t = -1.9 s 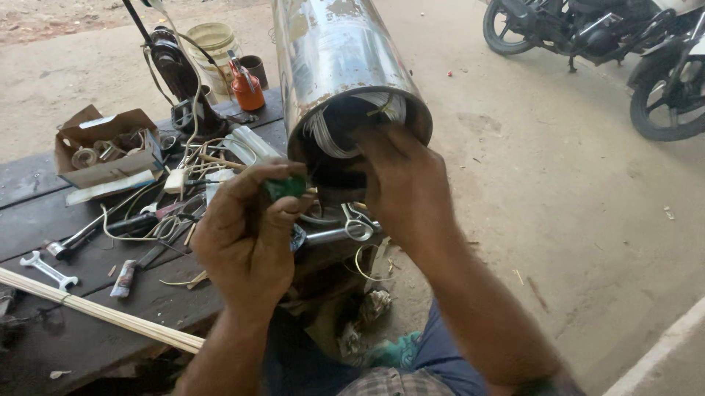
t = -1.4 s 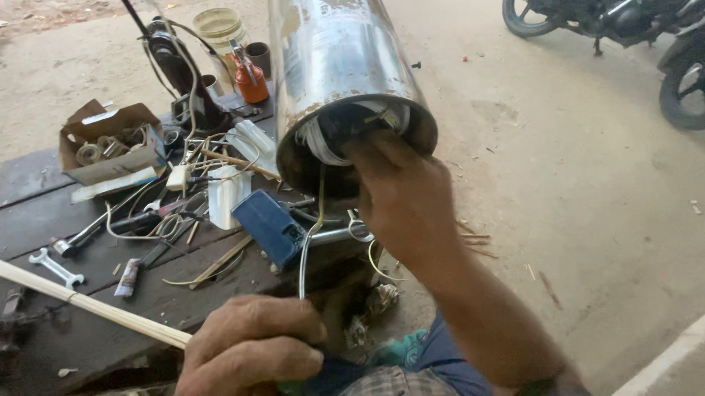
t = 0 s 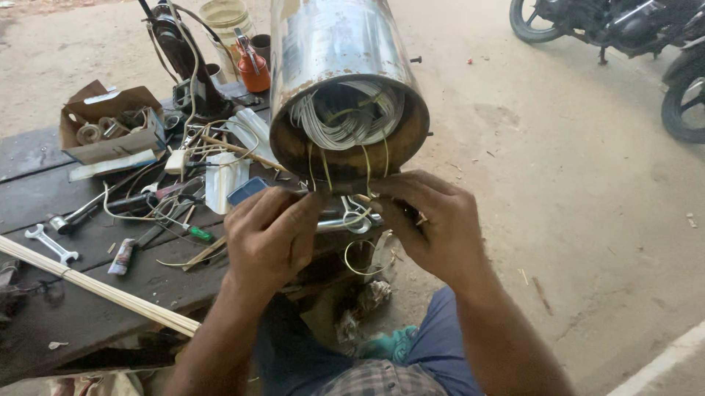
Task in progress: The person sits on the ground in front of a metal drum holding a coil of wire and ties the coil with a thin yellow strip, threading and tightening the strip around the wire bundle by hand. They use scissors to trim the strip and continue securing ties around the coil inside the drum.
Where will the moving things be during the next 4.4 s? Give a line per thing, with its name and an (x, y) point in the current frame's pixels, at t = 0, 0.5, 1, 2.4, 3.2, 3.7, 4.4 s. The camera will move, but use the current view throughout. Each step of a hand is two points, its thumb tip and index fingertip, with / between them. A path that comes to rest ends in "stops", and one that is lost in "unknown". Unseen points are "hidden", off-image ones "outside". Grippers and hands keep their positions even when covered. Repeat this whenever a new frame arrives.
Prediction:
thin yellow strip: (366, 189) (373, 179) (382, 187) (335, 264) (356, 155) (352, 177) (374, 173)
left hand: (315, 207)/(323, 194) (301, 227)/(313, 216) (302, 218)/(309, 212) (281, 249)/(289, 230) (297, 260)/(298, 256) (334, 261)/(343, 253) (354, 227)/(369, 226)
right hand: (379, 200)/(375, 182) (401, 138)/(414, 134) (403, 154)/(413, 156) outside/(348, 392) (379, 167)/(419, 144) (404, 105)/(414, 51) (391, 215)/(391, 229)

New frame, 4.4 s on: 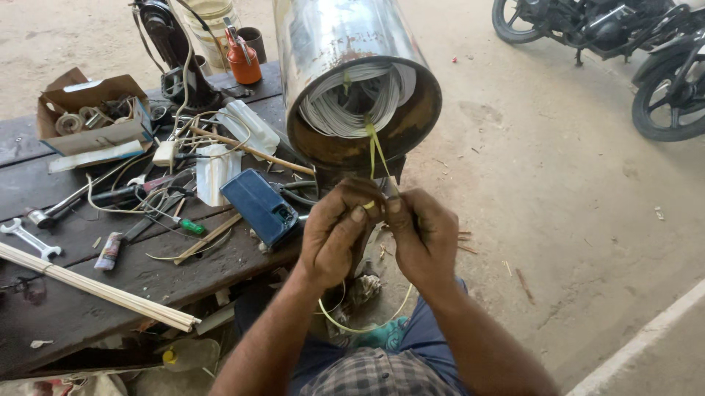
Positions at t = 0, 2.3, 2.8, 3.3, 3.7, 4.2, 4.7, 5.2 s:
thin yellow strip: (377, 160) (321, 295) (395, 199) (413, 180) (370, 190) (377, 178) (382, 198) (398, 168)
right hand: (392, 200)/(392, 214) (374, 172)/(383, 173) (384, 191)/(389, 179) (392, 185)/(388, 165) (382, 229)/(369, 192) (377, 208)/(364, 207) (400, 179)/(380, 201) (385, 201)/(367, 205)

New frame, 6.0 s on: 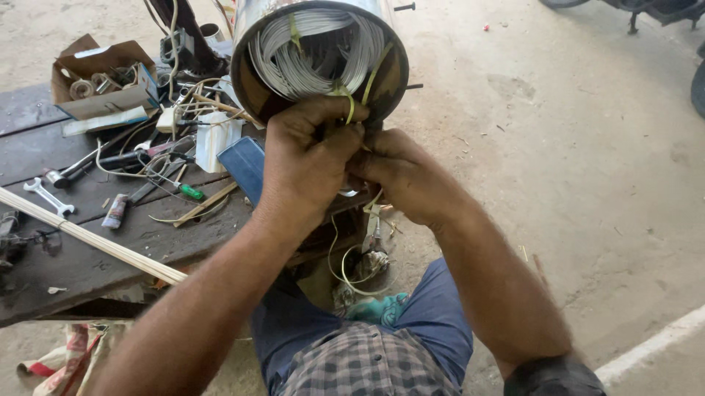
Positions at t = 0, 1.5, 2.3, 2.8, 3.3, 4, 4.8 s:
thin yellow strip: (352, 112) (400, 146) (354, 131) (354, 135) (341, 126) (335, 131) (325, 123)
left hand: (355, 128)/(364, 114) (365, 169)/(360, 149) (287, 100)/(291, 81) (320, 160)/(317, 147) (335, 175)/(346, 140) (321, 178)/(323, 163) (333, 197)/(322, 188)
right hand: (355, 163)/(346, 175) (380, 137)/(381, 140) (366, 152)/(374, 186) (370, 181)/(366, 167) (342, 220)/(353, 167) (349, 165)/(351, 159) (350, 146)/(331, 116)

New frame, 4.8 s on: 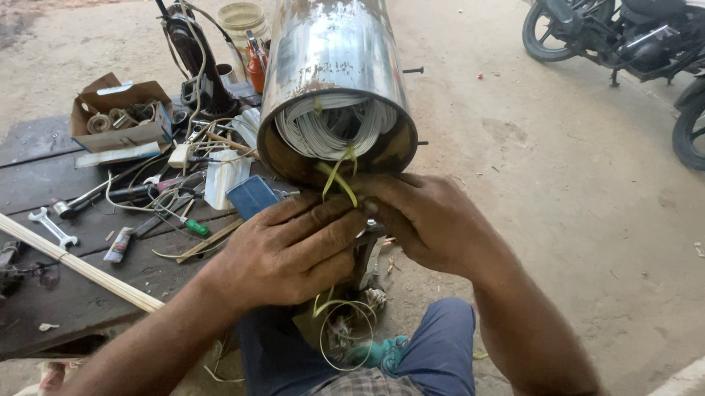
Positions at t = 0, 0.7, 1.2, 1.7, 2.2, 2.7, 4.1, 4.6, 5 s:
thin yellow strip: (343, 187) (350, 202) (379, 180) (366, 226) (375, 191) (386, 202) (255, 281) (282, 310) (275, 310)
metal scissors: (360, 216) (360, 216) (360, 216) (360, 216) (360, 216) (360, 216) (422, 315) (390, 268) (391, 291)
left hand: (347, 258)/(337, 250) (337, 231)/(329, 217) (297, 126)/(299, 148) (317, 200)/(328, 178) (324, 175)/(317, 158) (370, 251)/(359, 238) (307, 235)/(299, 226) (327, 253)/(317, 254) (321, 250)/(316, 233)
right hand: (365, 209)/(349, 181) (385, 212)/(391, 206) (451, 222)/(458, 246) (477, 194)/(450, 215) (442, 255)/(425, 264) (432, 290)/(421, 280) (439, 371)/(430, 350) (397, 316)/(387, 298) (435, 347)/(386, 313)

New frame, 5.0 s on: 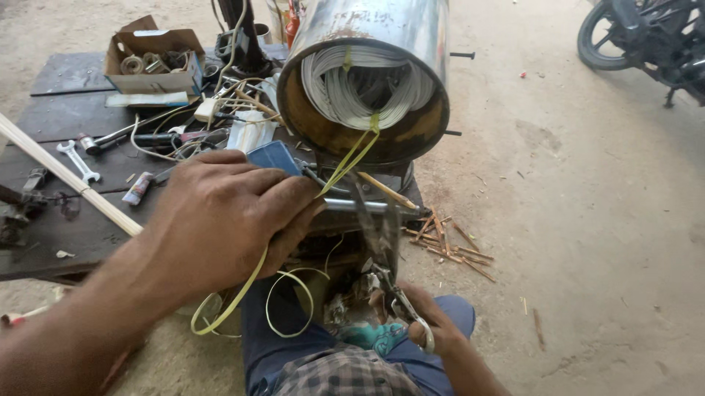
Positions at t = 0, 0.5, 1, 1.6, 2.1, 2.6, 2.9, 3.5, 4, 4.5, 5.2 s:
thin yellow strip: (260, 262) (247, 260) (241, 255) (161, 244) (155, 225) (166, 198) (244, 217) (289, 226) (213, 295) (220, 295) (363, 275)
metal scissors: (384, 270) (388, 219) (383, 219) (381, 287) (366, 199) (336, 186) stops
metal drum with wire coil: (367, 66) (367, 66) (367, 66) (367, 66) (367, 66) (367, 66) (375, 93) (374, 79) (374, 102) stops
left hand: (316, 211)/(314, 194) (300, 206)/(300, 190) (289, 208)/(302, 177) (200, 175)/(208, 178) (235, 140)/(229, 151) (281, 111)/(249, 92) (296, 102)/(280, 68) (345, 137)/(290, 36) (254, 189)/(225, 166) (205, 176)/(219, 185) (316, 279)/(316, 273)
right hand: (419, 332)/(377, 292) (447, 292)/(390, 294) (429, 295)/(388, 272) (385, 333)/(393, 320) (374, 228)/(390, 225) (372, 192)/(385, 195) (409, 165)/(451, 135) (440, 108)/(454, 53) (370, 243)/(368, 231) (264, 333)/(267, 313) (454, 302)/(424, 299)

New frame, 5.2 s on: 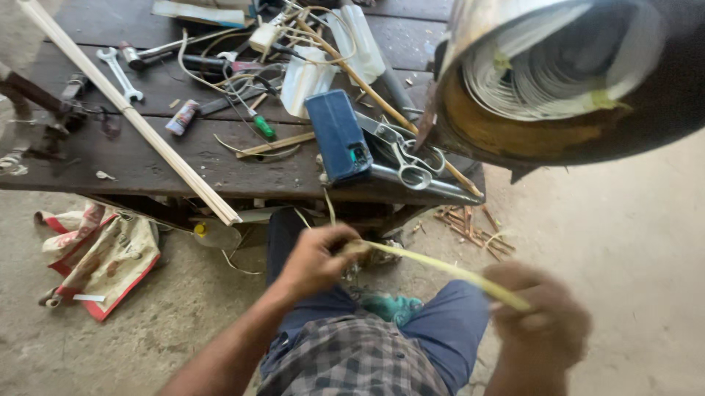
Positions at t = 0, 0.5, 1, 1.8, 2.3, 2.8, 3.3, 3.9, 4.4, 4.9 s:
green-handled hook tool: (258, 120) (258, 120) (258, 120) (258, 120) (258, 120) (258, 120) (258, 120) (258, 120) (265, 129) (320, 139)
thin yellow strip: (424, 261) (472, 240) (465, 251) (454, 238) (460, 230) (450, 198) (426, 240) (479, 227) (491, 233) (515, 222)
left hand: (363, 251)/(362, 243) (379, 240)/(377, 207) (455, 278)/(467, 261) (444, 260)/(445, 231) (434, 247)/(440, 232) (425, 241)/(429, 227) (405, 231)/(407, 220) (262, 118)/(278, 100) (268, 116)/(287, 116) (302, 158)/(298, 96)
right hand: (547, 324)/(501, 308) (531, 263)/(514, 255) (482, 267)/(465, 257) (442, 254)/(448, 235) (443, 244)/(454, 226) (432, 240)/(433, 220) (426, 242)/(434, 230) (503, 257)/(512, 245) (507, 257)/(522, 245) (530, 248)/(544, 239)

